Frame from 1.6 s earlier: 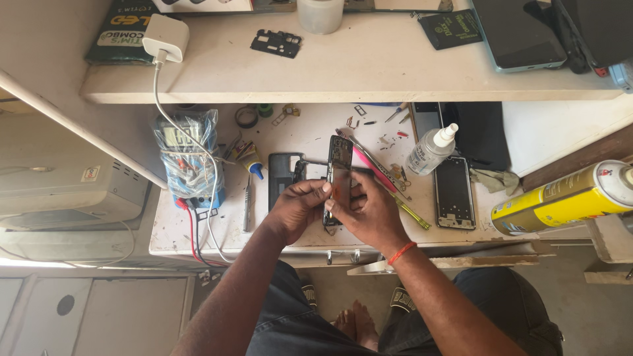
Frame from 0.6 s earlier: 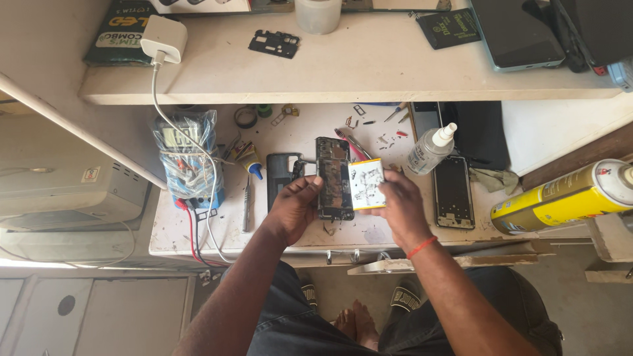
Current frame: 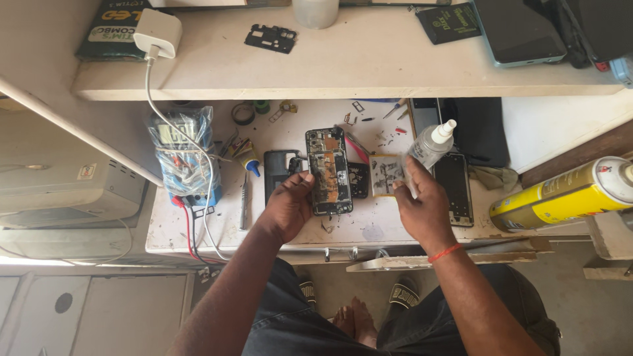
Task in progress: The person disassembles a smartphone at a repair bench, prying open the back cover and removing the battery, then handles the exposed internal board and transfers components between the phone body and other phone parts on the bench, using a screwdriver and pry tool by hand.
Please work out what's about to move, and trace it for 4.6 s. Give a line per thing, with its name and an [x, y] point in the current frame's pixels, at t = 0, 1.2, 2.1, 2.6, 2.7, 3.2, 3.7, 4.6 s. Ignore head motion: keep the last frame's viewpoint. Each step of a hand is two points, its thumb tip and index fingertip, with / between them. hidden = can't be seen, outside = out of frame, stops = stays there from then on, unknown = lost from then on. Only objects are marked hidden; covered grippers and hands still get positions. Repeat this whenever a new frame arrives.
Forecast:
opened phone body with exposed board: [328, 171] [292, 158] [332, 197] stops
left hand: [311, 175]/[319, 176] [267, 162]/[283, 158] [323, 206]/[311, 203] [315, 213]/[304, 218] [316, 213]/[303, 221] [319, 214]/[306, 217] stops
right hand: [395, 181]/[405, 154] [335, 205]/[333, 177] [358, 217]/[356, 199] [371, 200]/[370, 191] stops

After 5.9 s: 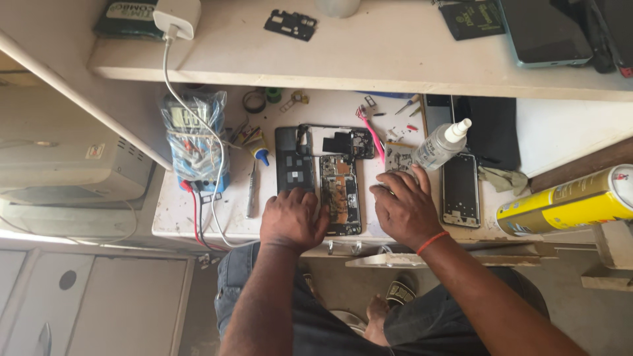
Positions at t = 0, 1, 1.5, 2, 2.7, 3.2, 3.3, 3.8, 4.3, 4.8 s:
right hand: [379, 198]/[373, 190] [357, 184]/[366, 188] [363, 182]/[363, 181] [375, 187]/[365, 175] [362, 204]/[359, 183] [360, 203]/[353, 176] stops

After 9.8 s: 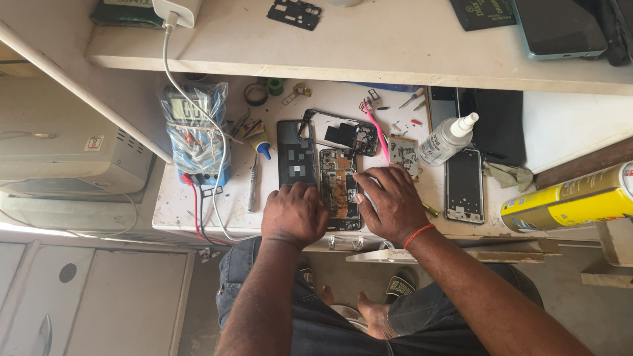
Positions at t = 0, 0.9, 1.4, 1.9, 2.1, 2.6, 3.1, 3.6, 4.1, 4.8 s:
right hand: [360, 196]/[356, 175] [360, 196]/[357, 175] [360, 196]/[356, 175] [369, 192]/[362, 170] [367, 195]/[361, 178] [343, 237]/[338, 204] [345, 237]/[346, 189] [344, 238]/[342, 197] [343, 236]/[342, 198] [344, 238]/[347, 193]

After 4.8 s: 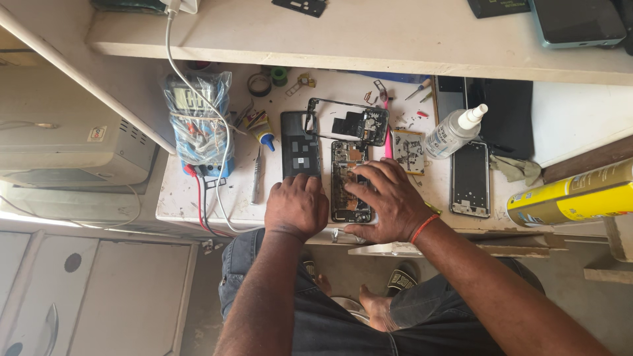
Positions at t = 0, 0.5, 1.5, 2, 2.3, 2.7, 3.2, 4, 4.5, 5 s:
opened phone body with exposed board: [351, 181] [350, 181] [364, 157] [385, 137] [387, 146] [372, 149] [379, 160] [357, 172] [363, 166] [356, 172]
right hand: [347, 231]/[351, 186] [345, 229]/[344, 203] [384, 175]/[384, 161] [409, 153]/[422, 128] [397, 163]/[408, 151] [386, 177]/[394, 155] [393, 178]/[400, 169] [374, 181]/[376, 171] [378, 176]/[382, 171] [377, 182]/[378, 177]

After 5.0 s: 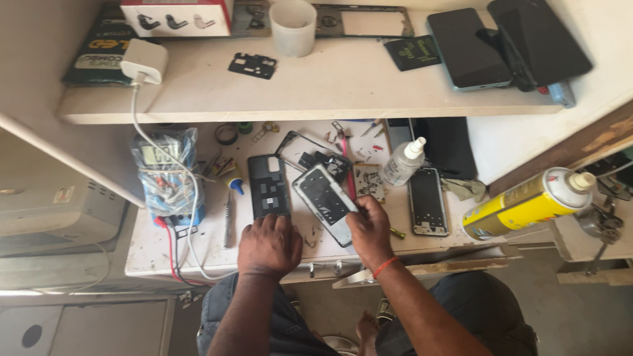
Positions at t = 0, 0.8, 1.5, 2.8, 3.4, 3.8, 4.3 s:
opened phone body with exposed board: [327, 205] [333, 201] [334, 198] [328, 200] [328, 198] [337, 184] [313, 199]
right hand: [349, 212]/[349, 207] [351, 211]/[351, 206] [351, 209]/[352, 203] [343, 208]/[345, 202] [343, 209]/[345, 201] [341, 208]/[346, 194] [315, 241]/[318, 213]

